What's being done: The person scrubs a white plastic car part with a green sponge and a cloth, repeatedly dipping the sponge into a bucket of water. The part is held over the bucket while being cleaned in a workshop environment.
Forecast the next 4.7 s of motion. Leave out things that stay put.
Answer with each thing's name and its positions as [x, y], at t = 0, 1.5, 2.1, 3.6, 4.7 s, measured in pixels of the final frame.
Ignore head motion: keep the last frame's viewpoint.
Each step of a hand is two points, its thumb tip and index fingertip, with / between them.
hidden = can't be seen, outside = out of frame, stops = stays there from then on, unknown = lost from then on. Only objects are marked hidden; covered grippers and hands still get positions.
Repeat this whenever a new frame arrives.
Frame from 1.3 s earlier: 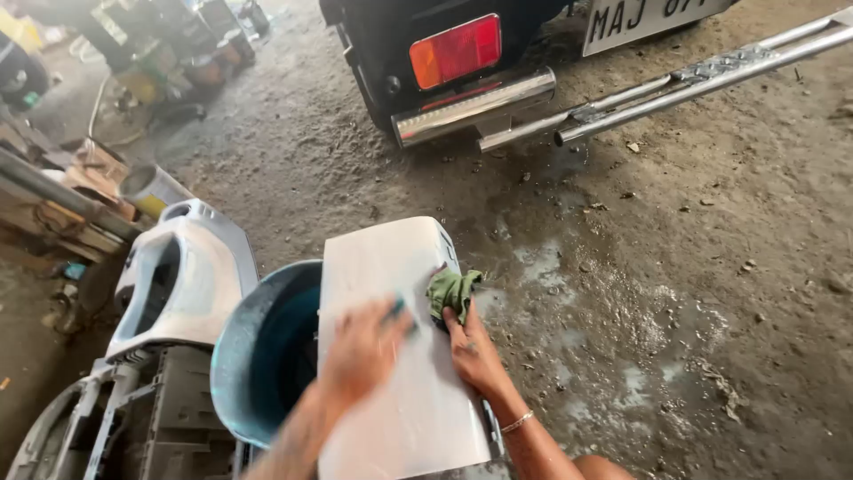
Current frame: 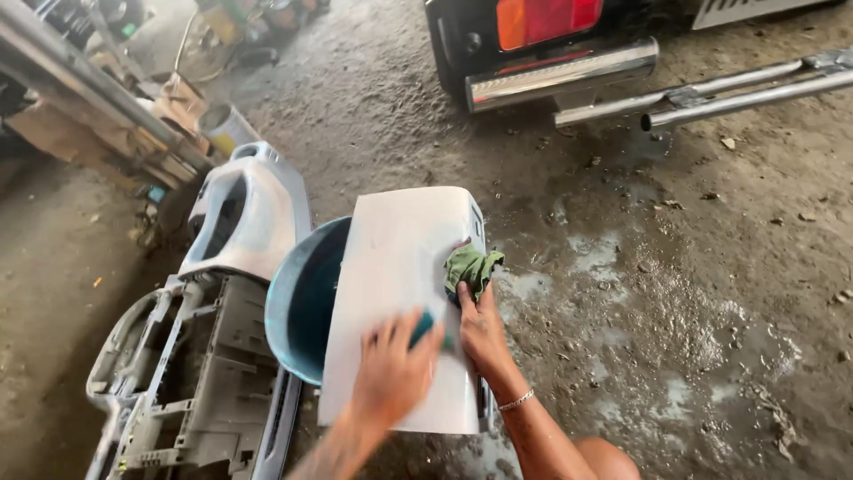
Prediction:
white plastic car panel: [404, 309] [400, 289] [401, 285] [401, 292] [409, 287]
green sponge: [426, 332] [354, 345] [294, 356] [353, 403] [308, 338]
left hand: [430, 349]/[439, 326] [375, 349]/[363, 338] [316, 363]/[299, 343] [384, 408]/[360, 386] [324, 348]/[313, 324]
right hand: [460, 284]/[485, 266] [451, 274]/[466, 255] [455, 269]/[466, 257] [455, 272]/[462, 264] [458, 272]/[463, 265]

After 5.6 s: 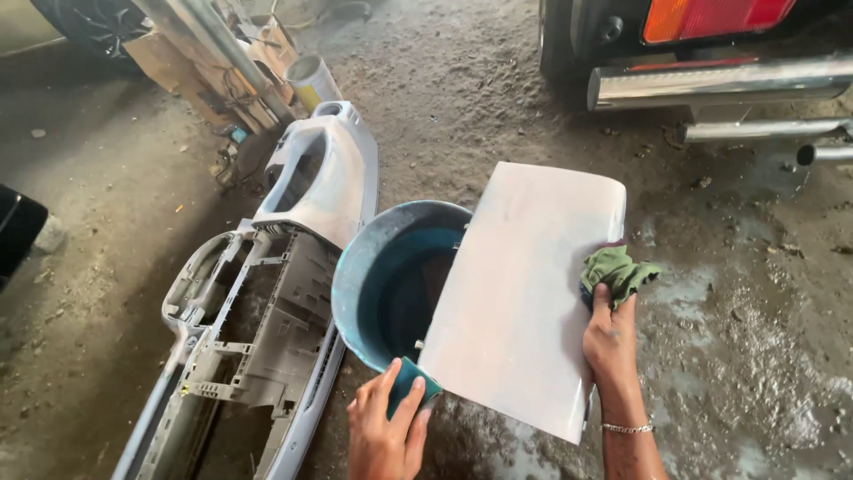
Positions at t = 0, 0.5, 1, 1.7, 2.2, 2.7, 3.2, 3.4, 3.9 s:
white plastic car panel: [529, 296] [511, 296] [515, 296] [513, 298] [504, 295] [511, 297] [507, 293] [511, 294] [501, 292]
green sponge: [413, 385] [407, 373] [426, 313] [432, 307] [425, 383] [431, 309] [394, 377] [404, 328] [422, 367]
green cloth rag: [616, 275] [597, 270] [598, 268] [594, 268] stops
left hand: [425, 410]/[421, 381] [420, 400]/[418, 372] [433, 332]/[436, 313] [437, 325]/[440, 307] [434, 410]/[435, 389] [435, 327]/[437, 307] [404, 402]/[406, 381] [412, 349]/[413, 329] [432, 392]/[431, 369]
right hand: [604, 286]/[618, 270] [585, 282]/[600, 261] [586, 282]/[602, 257] [582, 281]/[593, 261] [582, 277]/[586, 263] [580, 279]/[586, 266] [581, 277]/[589, 257] stops

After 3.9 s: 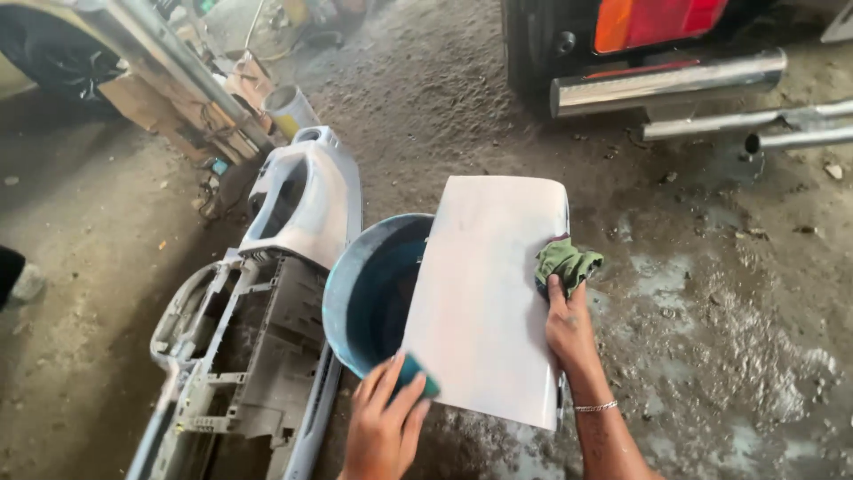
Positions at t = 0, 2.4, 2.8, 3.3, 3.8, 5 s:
white plastic car panel: [485, 299] [487, 307] [494, 311] [517, 320] stops
green sponge: [414, 377] [448, 185] [441, 210] [456, 249] [448, 285] [423, 346]
green cloth rag: [566, 265] [558, 268] [572, 276] [606, 296] [605, 293] [602, 290]
left hand: [426, 401]/[424, 378] [446, 217]/[455, 206] [439, 239]/[445, 217] [449, 277]/[458, 253] [443, 295]/[455, 277] [420, 349]/[436, 332]
right hand: [555, 277]/[563, 259] [546, 279]/[566, 273] [557, 289]/[570, 278] [591, 300]/[607, 292] stops

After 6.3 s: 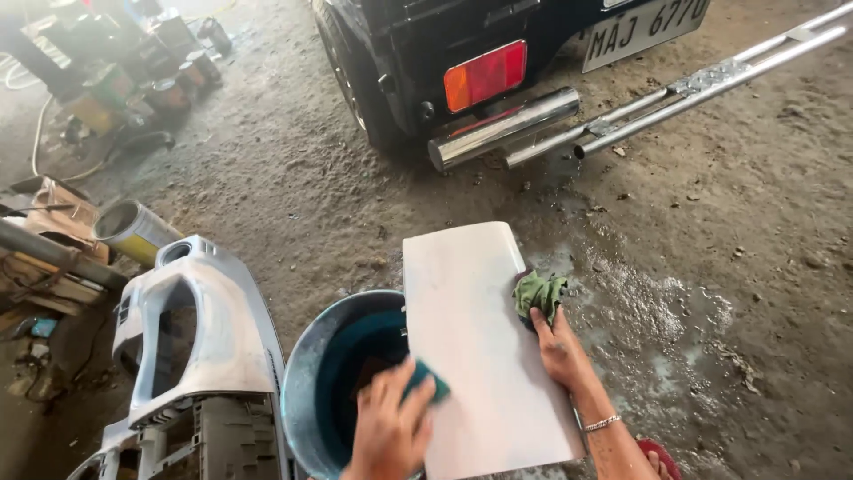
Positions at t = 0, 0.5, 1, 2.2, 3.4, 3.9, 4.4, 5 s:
white plastic car panel: [482, 349] [479, 355] [475, 373] [454, 354] [447, 364] [449, 361] [443, 360] [440, 368]
green sponge: [425, 384] [451, 384] [426, 306] [409, 313] [409, 259] [448, 298] [423, 259] [437, 337]
green cloth rag: [538, 296] [536, 299] [520, 316] [510, 313] [500, 319] [497, 318] [493, 317] [496, 310]
left hand: [428, 400]/[428, 370] [453, 411]/[455, 375] [421, 321]/[420, 297] [411, 324]/[410, 298] [415, 289]/[420, 269] [437, 307]/[439, 286] [428, 287]/[429, 271] [443, 351]/[442, 325]
right hand: [535, 308]/[541, 292] [533, 313]/[529, 297] [517, 328]/[514, 315] [510, 331]/[511, 314] [497, 335]/[495, 318] [492, 336]/[491, 318] [490, 335]/[488, 320] [494, 329]/[495, 313]

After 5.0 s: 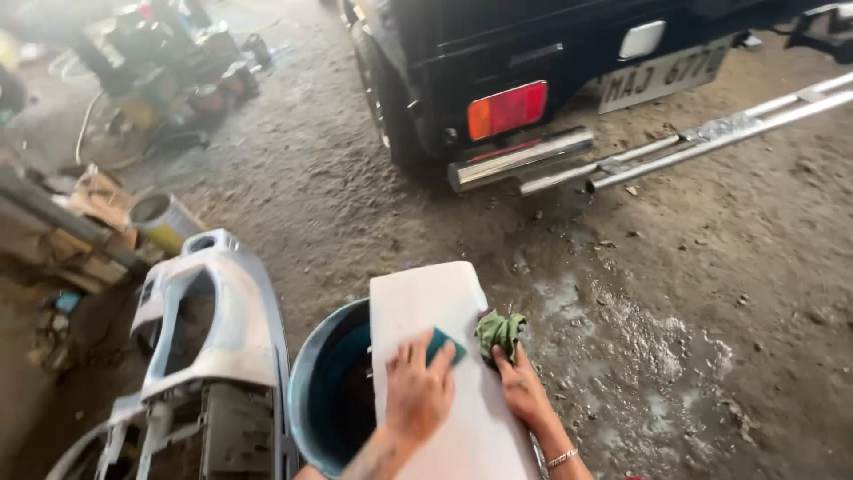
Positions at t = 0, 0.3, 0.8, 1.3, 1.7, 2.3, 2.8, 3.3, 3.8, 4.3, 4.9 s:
white plastic car panel: [443, 384] [441, 400] [436, 396] [434, 395] [436, 400] [441, 392] [427, 387] [411, 409] [416, 400] [414, 390] [400, 394]
green sponge: [443, 351] [395, 393] [395, 393] [403, 391] [378, 376] [414, 329] [430, 321] [399, 349] [377, 351] [414, 282] [373, 285]
green cloth rag: [500, 333] [497, 340] [337, 356] [352, 340] [365, 327] [371, 325] [368, 320] [349, 347] stops
left hand: [447, 367]/[448, 341] [475, 385]/[473, 324] [329, 378]/[332, 365] [376, 416]/[378, 399] [364, 345]/[363, 327] [380, 331]/[362, 310] [371, 333]/[361, 311] [360, 357]/[345, 334] [365, 358]/[353, 341] stops
right hand: [497, 351]/[499, 336] [498, 353]/[492, 340] [459, 373]/[465, 359] [415, 383]/[452, 359] [378, 391]/[393, 357] [432, 332]/[435, 312] [445, 320]/[459, 297] [423, 345]/[437, 320] [407, 344]/[414, 323] [437, 288]/[440, 279] [393, 289]/[404, 276]

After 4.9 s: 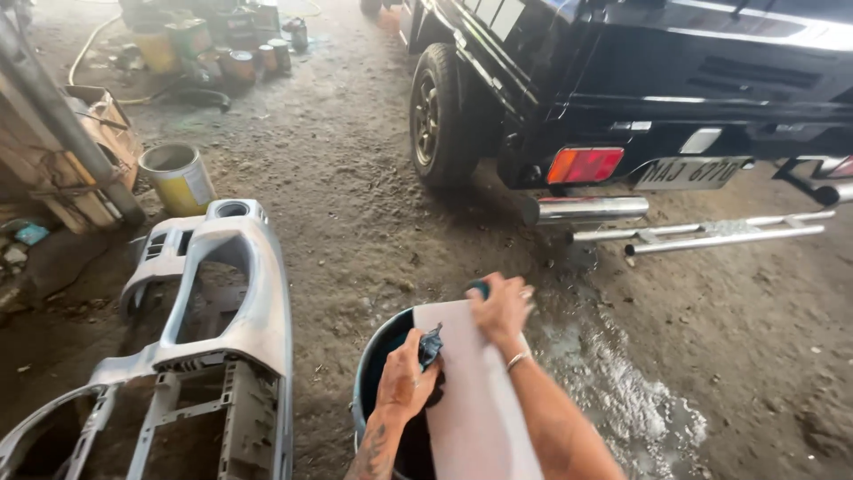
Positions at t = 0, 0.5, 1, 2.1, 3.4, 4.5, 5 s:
white plastic car panel: [475, 403] [481, 397] [484, 396] [476, 384] [474, 406] [494, 411] [473, 405]
green sponge: [480, 291] [475, 288] [479, 346] [493, 317] [529, 410] [534, 342] [517, 380]
green cloth rag: [429, 348] [430, 350] [429, 354] [413, 344] [410, 391] [568, 371] [542, 368]
left hand: [443, 361]/[431, 338] [441, 361]/[430, 348] [439, 364]/[429, 349] [425, 349]/[413, 338] [434, 394]/[408, 381] [569, 348]/[518, 336] [525, 405]/[524, 378]
right hand: [469, 298]/[478, 288] [460, 299]/[470, 289] [477, 349]/[480, 332] [485, 327]/[489, 308] [514, 429]/[520, 394] [562, 349]/[556, 360] [525, 364]/[524, 369]

